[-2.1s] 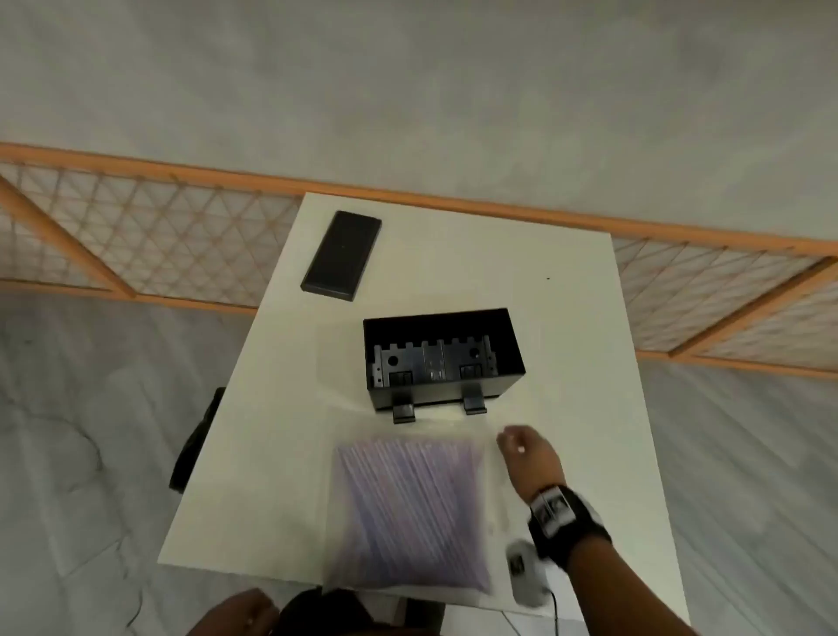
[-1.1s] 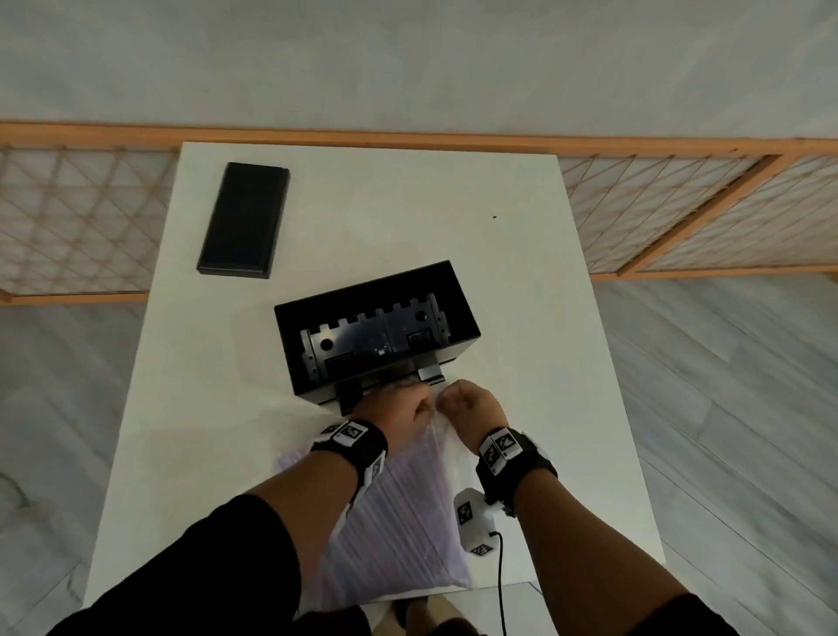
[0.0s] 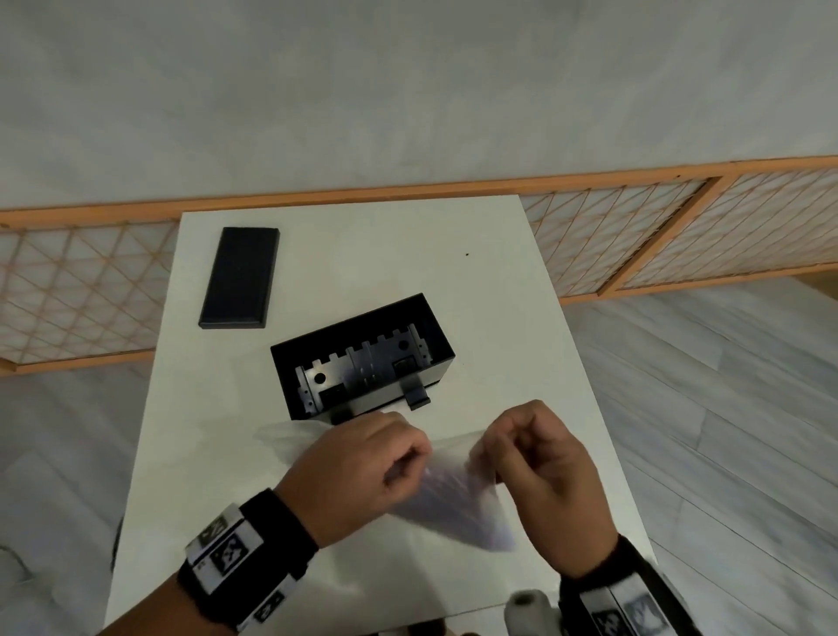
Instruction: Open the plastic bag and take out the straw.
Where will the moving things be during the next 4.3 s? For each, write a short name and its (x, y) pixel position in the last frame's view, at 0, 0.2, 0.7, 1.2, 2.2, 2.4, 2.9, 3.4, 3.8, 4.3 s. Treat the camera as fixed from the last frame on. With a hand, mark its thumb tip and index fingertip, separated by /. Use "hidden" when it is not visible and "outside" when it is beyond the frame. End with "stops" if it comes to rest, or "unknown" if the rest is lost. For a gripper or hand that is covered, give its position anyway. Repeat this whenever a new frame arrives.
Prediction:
clear plastic bag: (445, 488) (457, 483) (467, 485) (422, 471) (389, 501) (385, 509) (384, 544) (403, 542) (395, 584) (398, 594)
bunch of pink and blue striped straws: (449, 498) (460, 486) (464, 491) (417, 469) (390, 509) (392, 513) (398, 524) (394, 506) (384, 508) (399, 506)
left hand: (418, 460)/(418, 465) (415, 468)/(418, 467) (346, 450)/(359, 444) (342, 466)/(350, 470) (377, 561)/(318, 443) (366, 529)/(303, 451) (375, 553)/(350, 486) (391, 596)/(366, 475) (418, 582)/(370, 475) (411, 550)/(374, 494)
right hand: (495, 441)/(497, 450) (508, 450)/(509, 464) (591, 470)/(586, 467) (524, 473)/(488, 484) (458, 504)/(438, 431) (451, 505)/(432, 446) (388, 617)/(401, 475) (440, 530)/(434, 473) (422, 547)/(408, 537) (389, 567)/(397, 492)

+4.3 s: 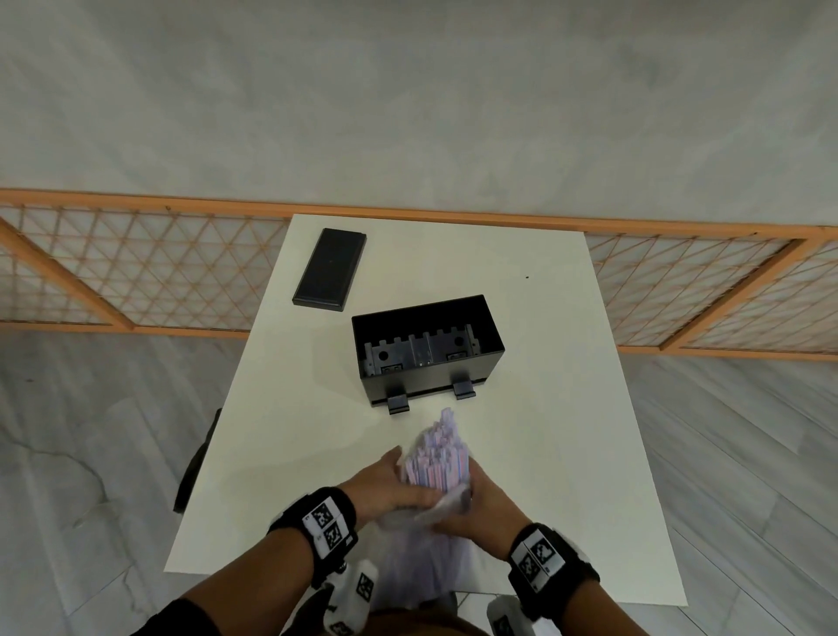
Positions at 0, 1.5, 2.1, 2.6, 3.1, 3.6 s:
clear plastic bag: (424, 544) (429, 480) (423, 483) (426, 497) (428, 514) (417, 474)
bunch of pink and blue striped straws: (436, 469) (434, 466) (435, 470) (443, 471) (437, 479) (454, 459)
left hand: (442, 501)/(414, 460) (409, 437)/(404, 449) (388, 419)/(393, 429) (406, 505)/(409, 451) (437, 538)/(430, 424) (442, 536)/(419, 400)
right hand: (421, 512)/(436, 457) (408, 474)/(421, 461) (415, 496)/(427, 447) (422, 506)/(443, 461) (405, 520)/(416, 490) unknown

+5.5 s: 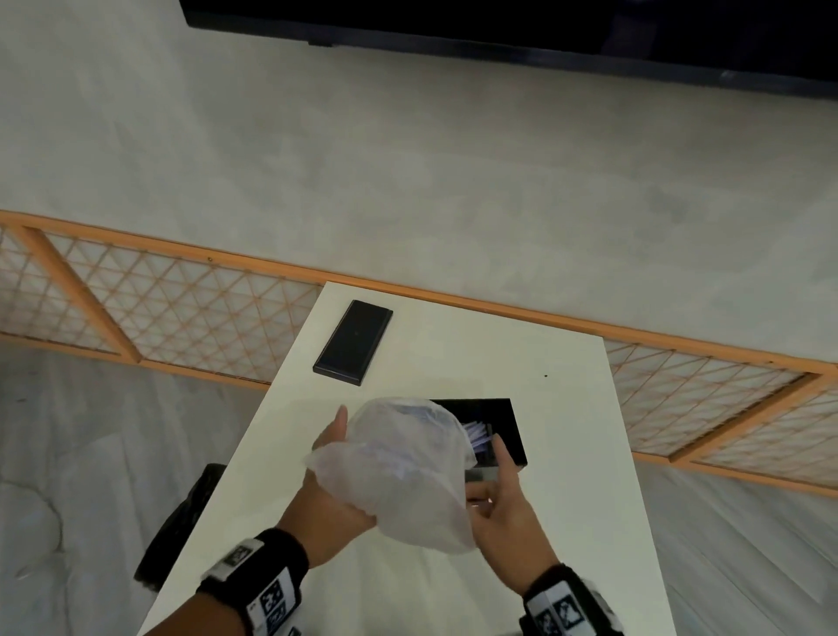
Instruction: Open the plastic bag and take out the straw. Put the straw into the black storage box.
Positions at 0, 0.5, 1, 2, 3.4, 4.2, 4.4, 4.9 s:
clear plastic bag: (398, 472) (403, 418) (338, 350) (320, 477) stops
bunch of pink and blue striped straws: (439, 443) (413, 425) (422, 440) (429, 512) (442, 499) stops
black storage box: (482, 435) (482, 435) (482, 435) (472, 532) (500, 567) (488, 568) stops
left hand: (386, 499)/(367, 424) (404, 442)/(411, 417) (322, 357)/(339, 354) (318, 460)/(298, 463) (446, 562)/(439, 547) (416, 548)/(416, 511) (408, 554)/(409, 520) (399, 540)/(397, 536)
right hand: (454, 504)/(491, 433) (448, 447)/(462, 400) (475, 474)/(475, 448) (490, 576)/(486, 570) (442, 577)/(434, 549) (439, 560)/(458, 539) (451, 556)/(458, 554) (419, 565)/(437, 554)

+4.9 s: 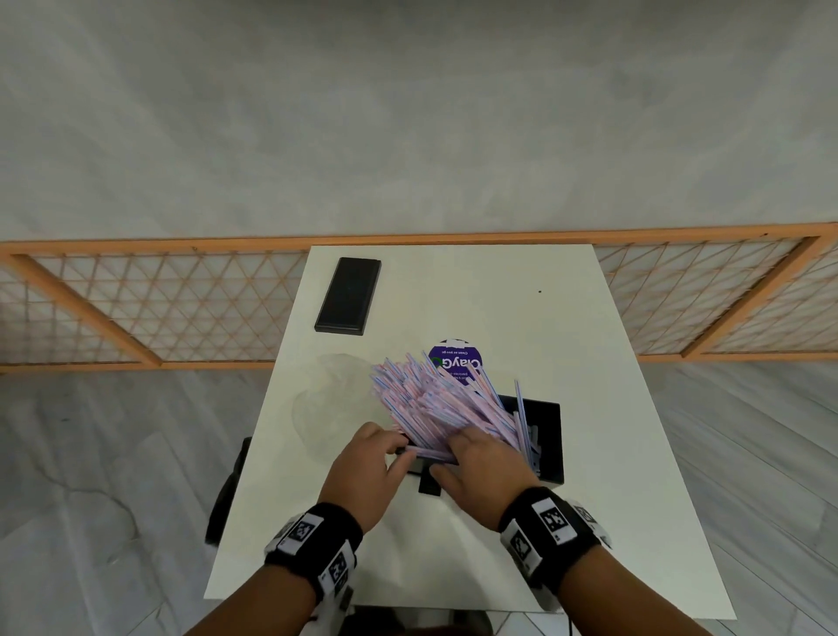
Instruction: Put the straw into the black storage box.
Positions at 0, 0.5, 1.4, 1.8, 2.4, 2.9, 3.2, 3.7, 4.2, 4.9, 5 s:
left hand: (413, 448)/(412, 446) (441, 467)/(444, 458) (434, 461)/(435, 418) (437, 463)/(444, 456) (472, 467)/(475, 470) (524, 449)/(517, 420) (505, 409)/(497, 427) (474, 433)/(476, 441) (471, 433)/(451, 390) (475, 463)/(469, 469) (482, 467)/(468, 472)
right hand: (434, 465)/(451, 456) (441, 482)/(462, 455) (455, 481)/(461, 467) (550, 427)/(566, 408) (521, 430)/(527, 432) (521, 400)/(532, 409) (512, 406)/(517, 394) (529, 518)/(535, 522) (507, 499)/(518, 522) (535, 560)/(543, 579) (546, 587)/(558, 608)

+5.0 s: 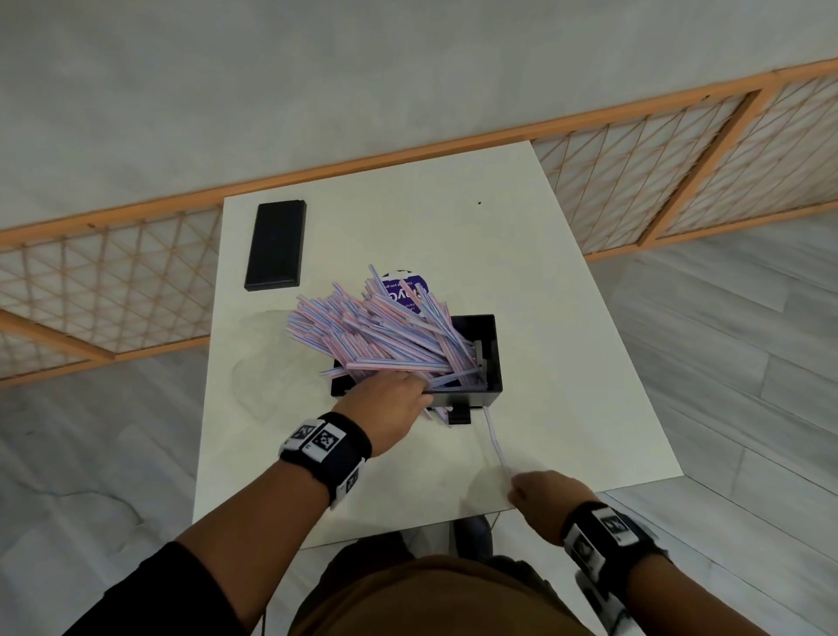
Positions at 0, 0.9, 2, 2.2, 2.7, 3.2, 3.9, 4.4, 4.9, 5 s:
black storage box: (422, 367) (421, 370) (443, 361) (444, 362) (443, 361) (442, 360) (440, 361) (432, 365) stops
left hand: (430, 395)/(419, 402) (399, 386)/(397, 369) (435, 389)/(428, 395) (436, 391)/(428, 395) (436, 390)/(430, 398) (433, 389)/(426, 405) (430, 392)/(423, 404) (346, 328)/(387, 357) (378, 373)/(373, 357) (391, 388)/(382, 368)
right hand: (510, 487)/(522, 503) (453, 366)/(448, 352) (445, 435)/(461, 418) (444, 430)/(460, 412) (434, 420)/(459, 412) (435, 415)/(444, 420) (537, 501)/(525, 497) (531, 418)/(515, 409) (473, 349)/(471, 355) (470, 346)/(470, 348)

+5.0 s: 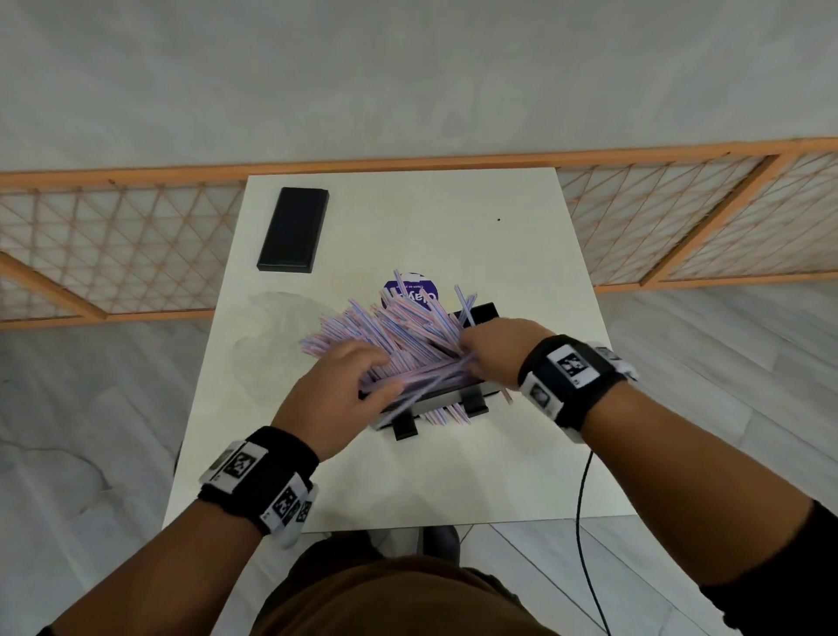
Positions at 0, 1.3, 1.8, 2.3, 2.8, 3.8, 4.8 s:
bunch of pink and blue striped straws: (397, 344) (393, 342) (395, 345) (396, 341) (412, 330) (420, 324) (415, 334)
left hand: (398, 384)/(390, 363) (368, 397)/(373, 389) (352, 374)/(325, 372) (383, 377)/(369, 366) (387, 363)/(377, 356) (367, 325)/(365, 329) (414, 357)/(413, 357)
right hand: (478, 355)/(477, 358) (407, 396)/(416, 389) (397, 398)/(401, 370) (393, 396)/(387, 367) (405, 389)/(393, 346) (395, 390)/(398, 347) (485, 332)/(481, 341)

